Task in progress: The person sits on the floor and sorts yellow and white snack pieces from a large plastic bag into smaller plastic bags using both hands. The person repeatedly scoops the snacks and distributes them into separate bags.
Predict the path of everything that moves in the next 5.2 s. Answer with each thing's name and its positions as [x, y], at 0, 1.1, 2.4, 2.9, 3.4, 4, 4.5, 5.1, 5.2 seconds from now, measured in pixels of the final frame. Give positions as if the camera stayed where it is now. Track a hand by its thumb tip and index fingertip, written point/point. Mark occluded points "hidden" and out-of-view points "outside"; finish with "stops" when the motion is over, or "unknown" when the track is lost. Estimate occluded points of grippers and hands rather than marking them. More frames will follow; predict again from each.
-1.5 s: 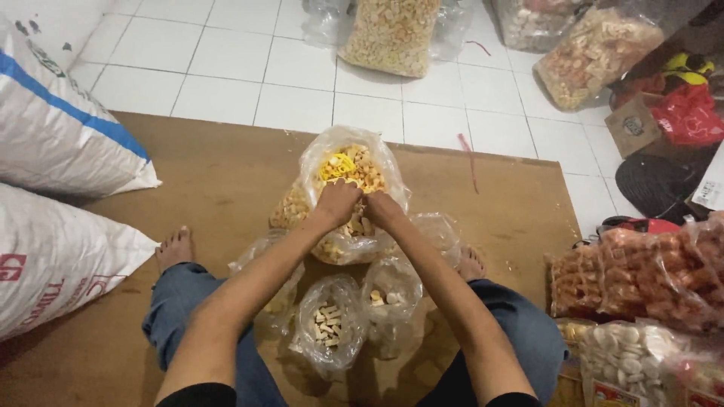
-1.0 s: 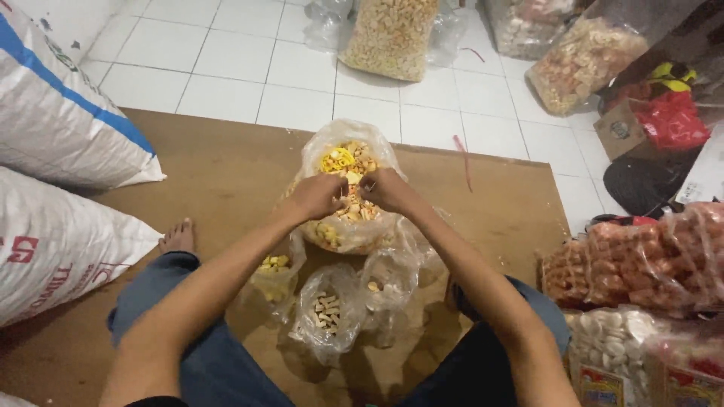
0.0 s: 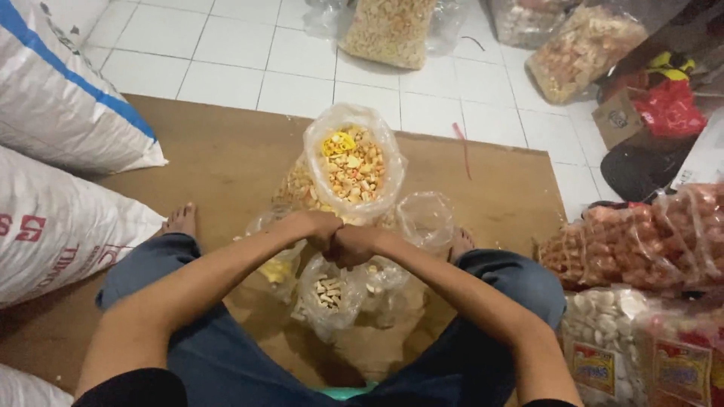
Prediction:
handful of snack pieces: hidden hidden hidden hidden hidden hidden [360, 201] [347, 242] [348, 243]
left hand: [327, 262]/[333, 245] [327, 259]/[328, 242] [363, 187]/[363, 179] [359, 188]/[361, 183] [363, 183]/[368, 181] [362, 175]/[368, 158] [346, 210]/[352, 199] [323, 253]/[327, 249] [323, 251]/[329, 248]
right hand: [339, 268]/[338, 269] [334, 260]/[337, 262] [368, 179]/[369, 174] [370, 184]/[367, 178] [375, 178]/[373, 174] [368, 168]/[370, 164] [373, 209]/[374, 202] [363, 256]/[356, 250] [362, 256]/[355, 252]

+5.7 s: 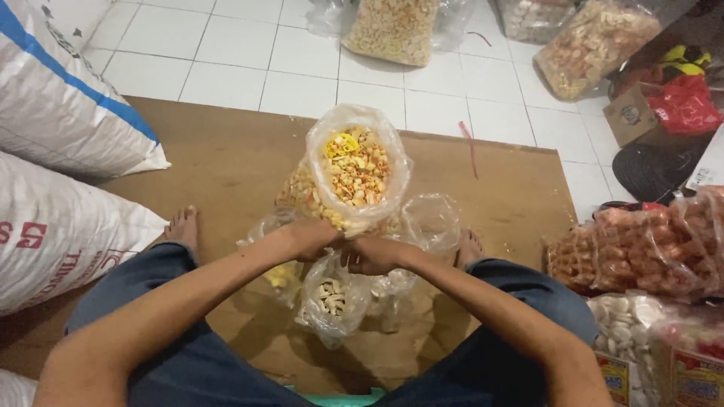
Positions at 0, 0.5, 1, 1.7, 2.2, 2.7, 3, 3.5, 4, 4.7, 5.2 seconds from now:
handful of snack pieces: hidden hidden hidden hidden hidden hidden [374, 174] [393, 217] [402, 236] hidden hidden
left hand: [324, 256]/[328, 251] [336, 275]/[335, 268] [348, 228]/[349, 226] [355, 199]/[356, 194] [360, 199]/[358, 193] [361, 195]/[359, 194] [373, 182]/[372, 176] [391, 223]/[393, 211] [408, 246]/[407, 240] [354, 277]/[345, 272] [339, 275]/[336, 271]
right hand: [351, 270]/[343, 267] [348, 275]/[350, 276] [375, 222]/[372, 220] [370, 210]/[365, 197] [367, 203]/[364, 192] [371, 199]/[367, 188] [372, 184]/[370, 173] [396, 228]/[394, 213] [408, 253]/[402, 239] [352, 284]/[352, 273] [356, 285]/[345, 266]

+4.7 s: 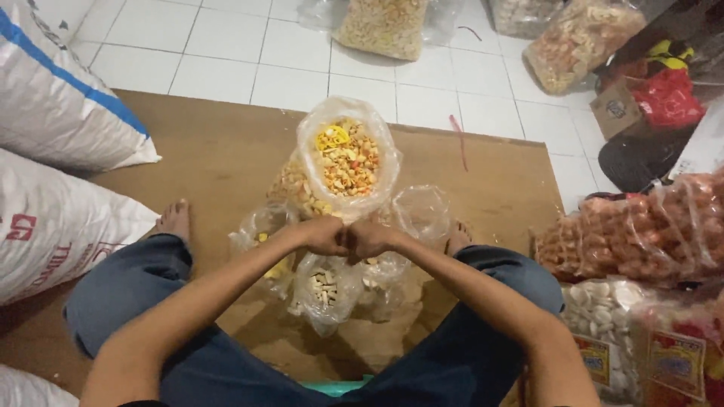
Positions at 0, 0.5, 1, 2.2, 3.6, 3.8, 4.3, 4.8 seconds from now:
left hand: [348, 261]/[339, 257] [334, 260]/[331, 256] [345, 188]/[343, 184] [344, 194]/[343, 190] [349, 159]/[354, 150] [356, 158]/[358, 150] [340, 257]/[339, 241] [339, 262]/[337, 250]
right hand: [347, 268]/[346, 258] [350, 267]/[339, 250] [357, 187]/[354, 181] [353, 193]/[351, 188] [351, 161]/[352, 146] [359, 158]/[357, 142] [346, 246]/[344, 233] [350, 256]/[344, 243]

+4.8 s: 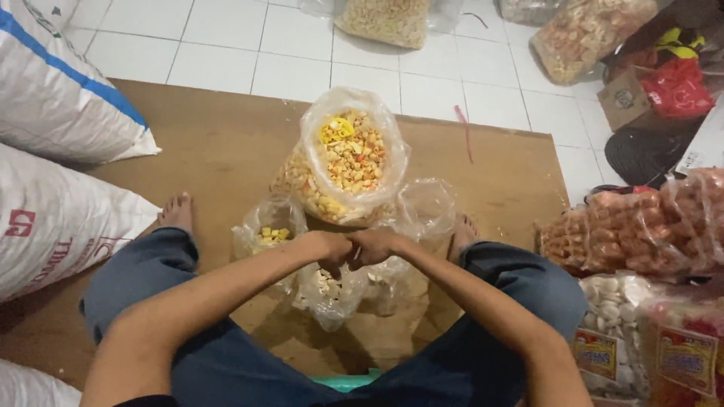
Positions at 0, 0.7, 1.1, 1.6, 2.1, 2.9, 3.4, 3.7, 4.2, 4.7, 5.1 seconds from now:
handful of snack pieces: hidden hidden hidden hidden hidden [367, 145] [349, 226] [346, 237] hidden hidden hidden
left hand: [340, 272]/[338, 259] [360, 162]/[359, 160] [367, 163]/[368, 158] [368, 150]/[365, 152] [363, 145]/[366, 143] [365, 148]/[367, 139] [336, 232]/[344, 221] [336, 246]/[338, 240] [335, 257]/[336, 249] [335, 262]/[339, 255] [335, 265]/[334, 256]
right hand: [351, 269]/[346, 254] [366, 168]/[370, 157] [376, 165]/[379, 159] [370, 165]/[374, 153] [370, 166]/[373, 157] [363, 154]/[373, 143] [358, 233]/[350, 218] [356, 248]/[351, 237] [347, 259]/[344, 253] [350, 260]/[354, 261] [348, 267]/[357, 265]

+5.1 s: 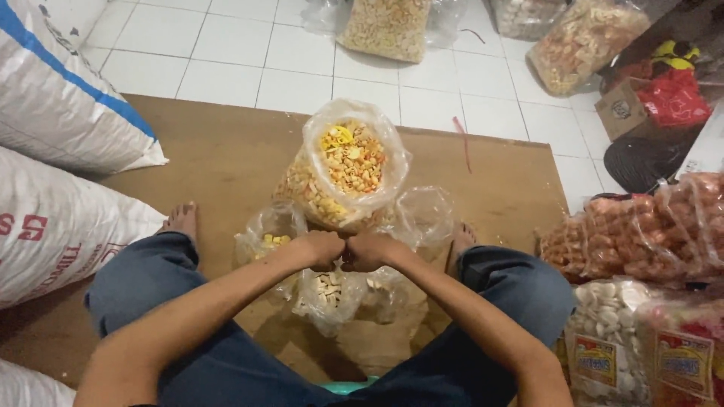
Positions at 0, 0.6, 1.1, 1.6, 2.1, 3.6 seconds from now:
left hand: [329, 270]/[329, 262] [335, 246]/[332, 242] [354, 181]/[357, 176] [339, 199]/[358, 181] [359, 194]/[358, 180] [353, 166]/[357, 148]
right hand: [341, 271]/[350, 270] [343, 249]/[354, 245] [359, 183]/[360, 176] [358, 180]/[359, 172] [357, 174]/[358, 166] [352, 175]/[365, 149]

